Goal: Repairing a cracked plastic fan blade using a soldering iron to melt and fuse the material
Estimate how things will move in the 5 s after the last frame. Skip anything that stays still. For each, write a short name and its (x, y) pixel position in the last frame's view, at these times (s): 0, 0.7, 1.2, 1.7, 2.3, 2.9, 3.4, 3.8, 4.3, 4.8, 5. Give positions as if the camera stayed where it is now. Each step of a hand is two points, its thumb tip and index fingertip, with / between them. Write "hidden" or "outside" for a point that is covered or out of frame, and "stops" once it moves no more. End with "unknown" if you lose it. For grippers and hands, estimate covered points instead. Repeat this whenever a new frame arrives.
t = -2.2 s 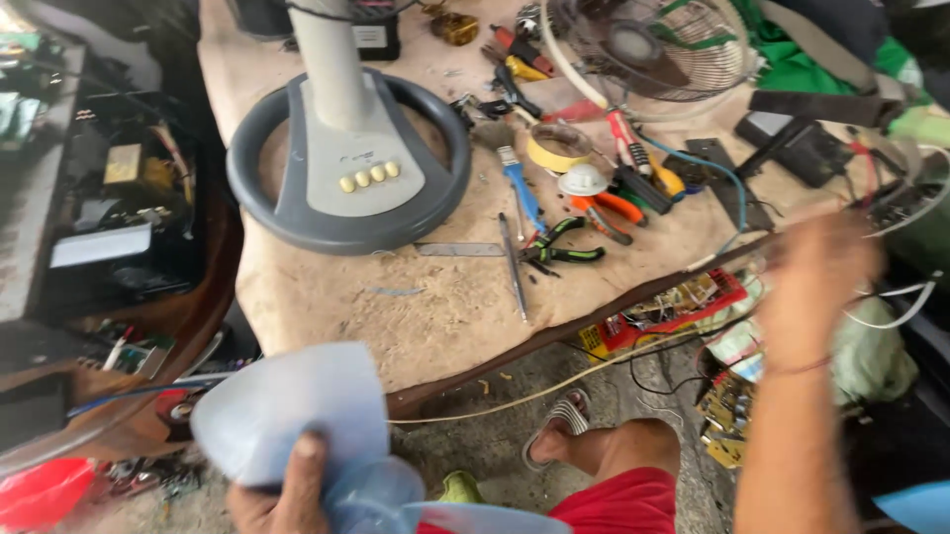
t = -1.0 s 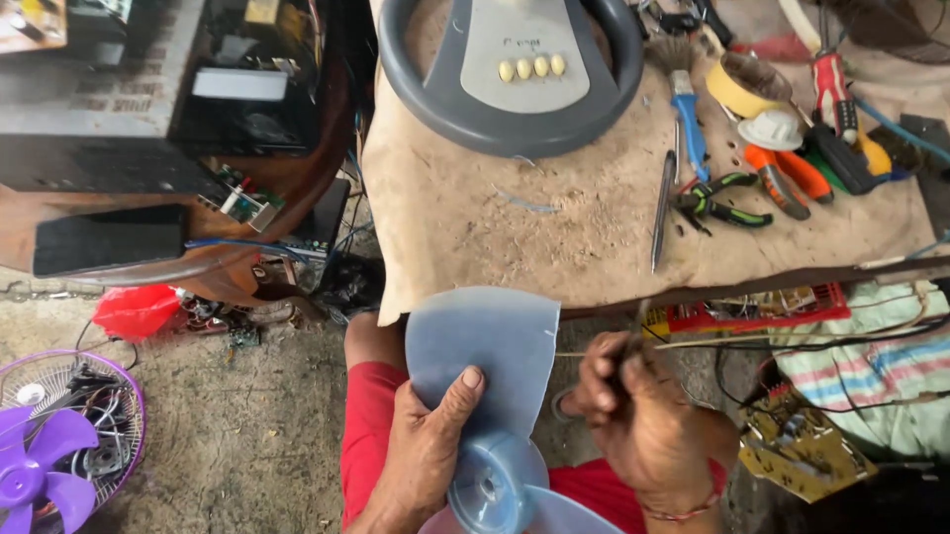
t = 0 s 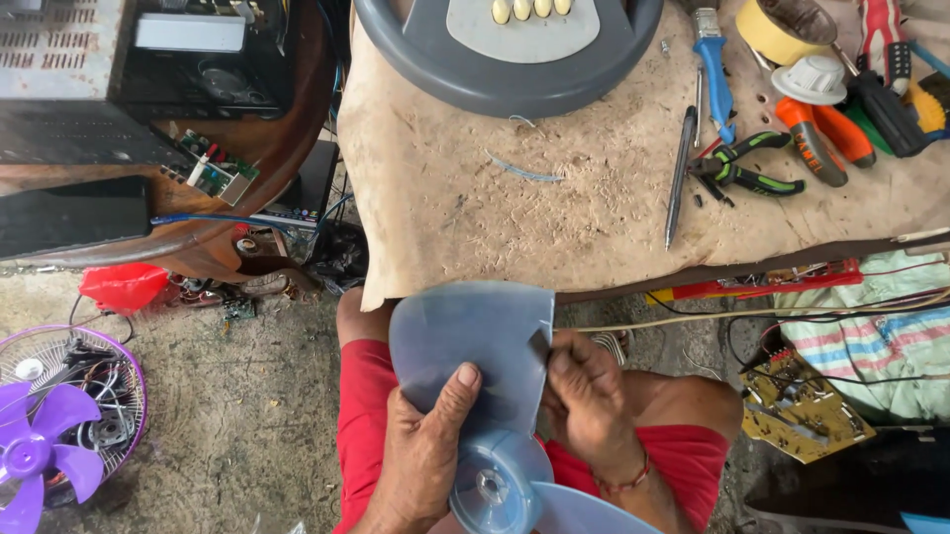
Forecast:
metal utility knife blade: (542, 349) (557, 335) (555, 329) (550, 356) (539, 372) (543, 357) (537, 373) (534, 386) (523, 411) (530, 397) (522, 412)
left hand: (470, 367)/(486, 367) (476, 370)/(489, 368) (473, 363)/(487, 372) (473, 358)/(485, 357) (468, 353)/(479, 353) stops
right hand: (559, 353)/(553, 360) (569, 356)/(564, 342) (569, 351)/(564, 341) (564, 356)/(553, 366) (545, 388)/(539, 396) (552, 370)/(547, 365) (547, 387)/(542, 401) (543, 397)/(538, 421) (537, 413)/(527, 434) (544, 404)/(535, 421) (538, 413)/(525, 427)

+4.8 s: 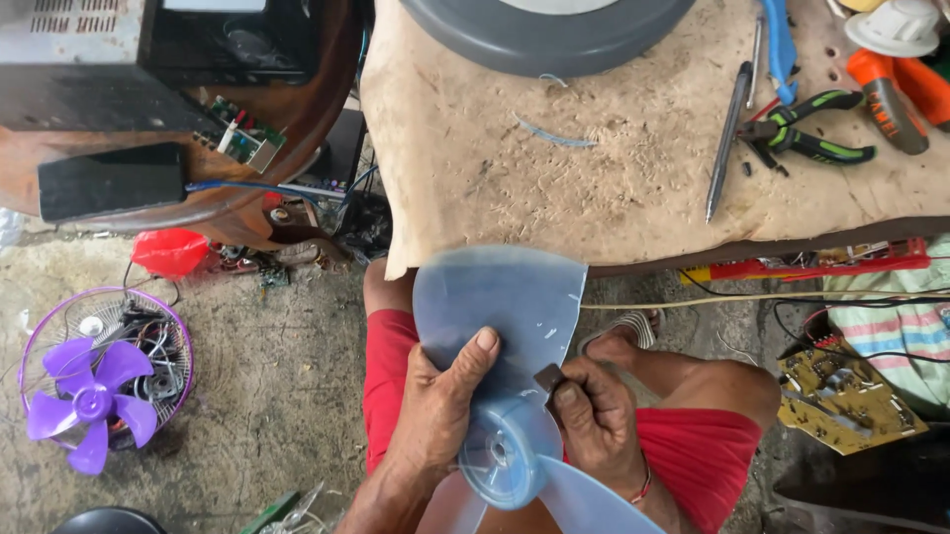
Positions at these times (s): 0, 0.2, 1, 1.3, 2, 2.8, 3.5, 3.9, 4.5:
translucent blue plastic fan blade: (508, 392) (507, 393) (509, 391) (510, 394) (501, 387) (499, 385) (501, 381) (493, 372) (492, 372)
metal utility knife blade: (552, 380) (544, 394) (545, 396) (543, 402) (544, 415) (544, 403) (546, 397) (539, 390) (529, 379)
left hand: (492, 332)/(500, 326) (493, 332)/(503, 329) (494, 334)/(502, 327) (497, 336)/(506, 330) (489, 328)/(505, 327) (483, 324)/(499, 333) (483, 320)/(497, 333) (471, 307)/(424, 267) (479, 310)/(495, 313)
right hand: (567, 388)/(557, 404) (560, 396)/(546, 409) (561, 399)/(551, 412) (560, 406)/(545, 410) (574, 407)/(562, 385) (545, 406)/(551, 378) (541, 394)/(547, 371) (589, 380)/(579, 373) (552, 374)/(550, 385)

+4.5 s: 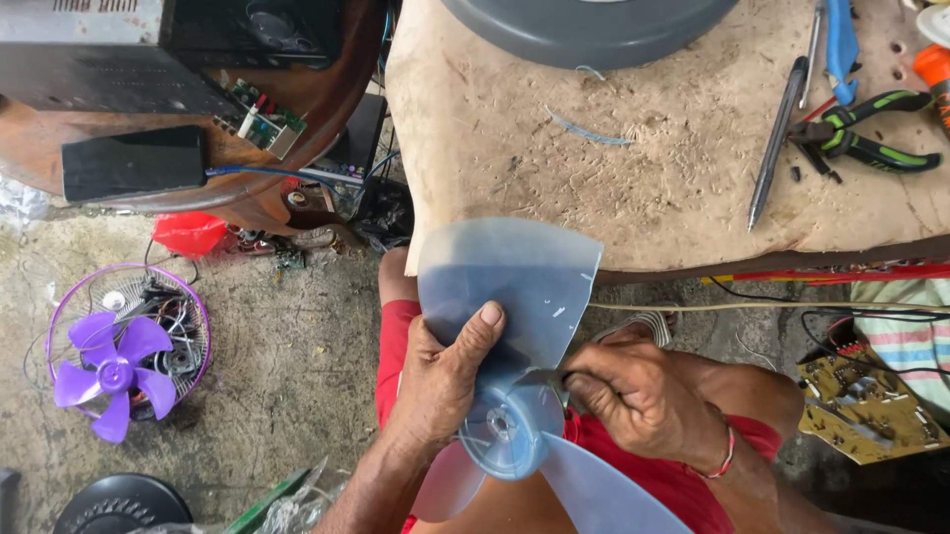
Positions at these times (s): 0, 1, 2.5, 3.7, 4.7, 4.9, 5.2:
translucent blue plastic fan blade: (508, 371) (504, 379) (628, 399) (618, 389) (617, 378) stops
metal utility knife blade: (546, 380) (607, 359) (784, 361) (760, 388) (737, 418) (733, 423) (803, 321)
left hand: (497, 307)/(512, 309) (481, 314)/(429, 268) (619, 405)/(602, 370) (613, 405)/(580, 363) (612, 389)/(589, 368) (622, 406)/(599, 370) (616, 413)/(585, 369)
right hand: (571, 376)/(568, 386) (620, 369)/(616, 343) (764, 340)/(772, 287) (787, 346)/(786, 302) (800, 354)/(790, 305) (781, 349)/(772, 287) (784, 308)/(784, 250)

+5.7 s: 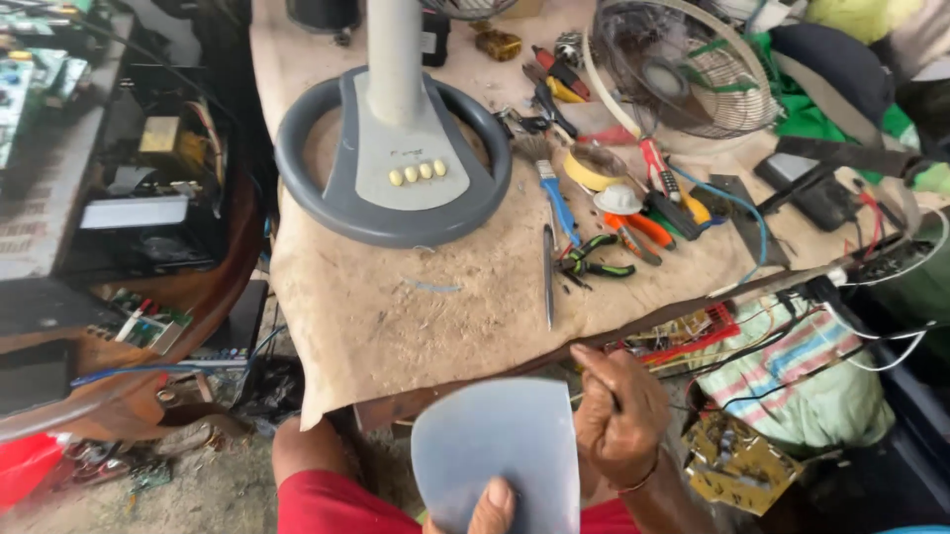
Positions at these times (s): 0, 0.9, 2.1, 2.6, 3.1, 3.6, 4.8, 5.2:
translucent blue plastic fan blade: (500, 460) (454, 456) (441, 494) (451, 477) (447, 479) (454, 466) (448, 479) (426, 533)
metal utility knife blade: (603, 342) (626, 290) (542, 438) (545, 443) (557, 400) (534, 373) (578, 404) (554, 378)
left hand: (497, 470)/(480, 461) (415, 413)/(432, 446) (438, 510)/(394, 486) (446, 503)/(414, 473) (450, 505)/(421, 476) (438, 453)/(427, 435) (428, 465)/(415, 441) (434, 445)/(486, 450)
right hand: (597, 364)/(578, 336) (583, 330)/(554, 327) (544, 477)/(550, 386) (551, 487)/(546, 406) (571, 442)/(562, 369) (553, 423)/(549, 375) (573, 436)/(573, 394) (565, 395)/(550, 375)

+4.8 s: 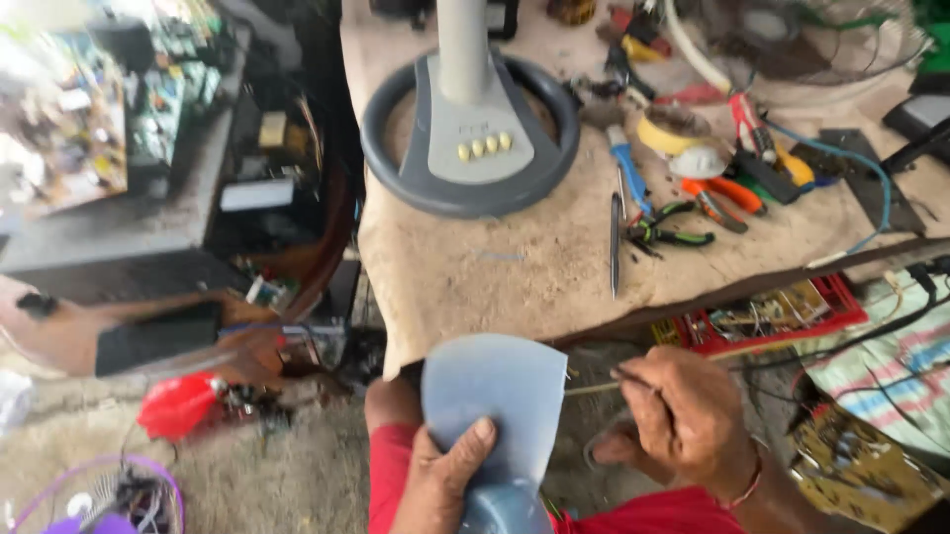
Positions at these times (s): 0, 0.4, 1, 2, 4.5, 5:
translucent blue plastic fan blade: (505, 442) (482, 488) (493, 509) (504, 488) (524, 387) (553, 420)
metal utility knife blade: (629, 377) (594, 341) (552, 329) (539, 433) (561, 227) (561, 227)
green-handled soldering iron: hidden hidden hidden hidden outside (762, 397)
left hand: (485, 425)/(476, 406) (494, 411)/(542, 421) (506, 437)/(550, 445) (487, 455)/(485, 445) (516, 375)/(508, 365) (536, 392)/(529, 388)
right hand: (621, 406)/(626, 368) (610, 362)/(597, 343) (572, 350)/(572, 326) (550, 382)/(555, 378) outside (802, 410)/(772, 385)

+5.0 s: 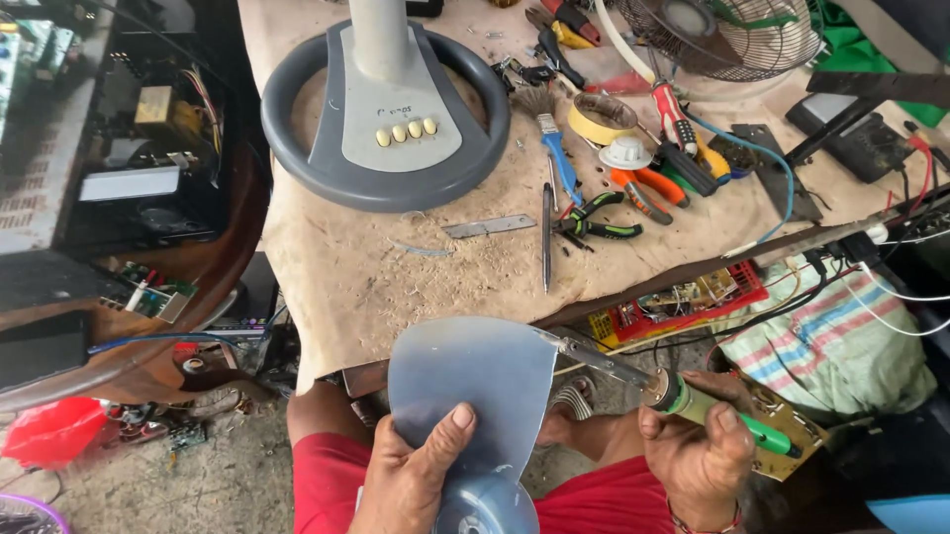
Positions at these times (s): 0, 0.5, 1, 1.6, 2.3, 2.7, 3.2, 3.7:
translucent blue plastic fan blade: (482, 438) (478, 438) (479, 440) (474, 443) (464, 445) (435, 492) stops
green-handled soldering iron: (683, 398) (679, 418) (682, 409) (676, 411) (675, 410) (613, 403) (603, 405) (598, 417)
left hand: (463, 411)/(457, 403) (459, 418)/(452, 411) (460, 422)/(446, 415) (456, 423)/(434, 418) (444, 412)/(450, 388) (454, 417)/(502, 421) (472, 448)/(514, 444) (474, 439)/(516, 439)
right hand: (718, 410)/(691, 385) (716, 417)/(690, 395) (712, 419)/(679, 397) (705, 419)/(673, 399) (724, 416)/(699, 394) (660, 411)/(631, 392) (640, 416)/(616, 397) (634, 425)/(613, 402)

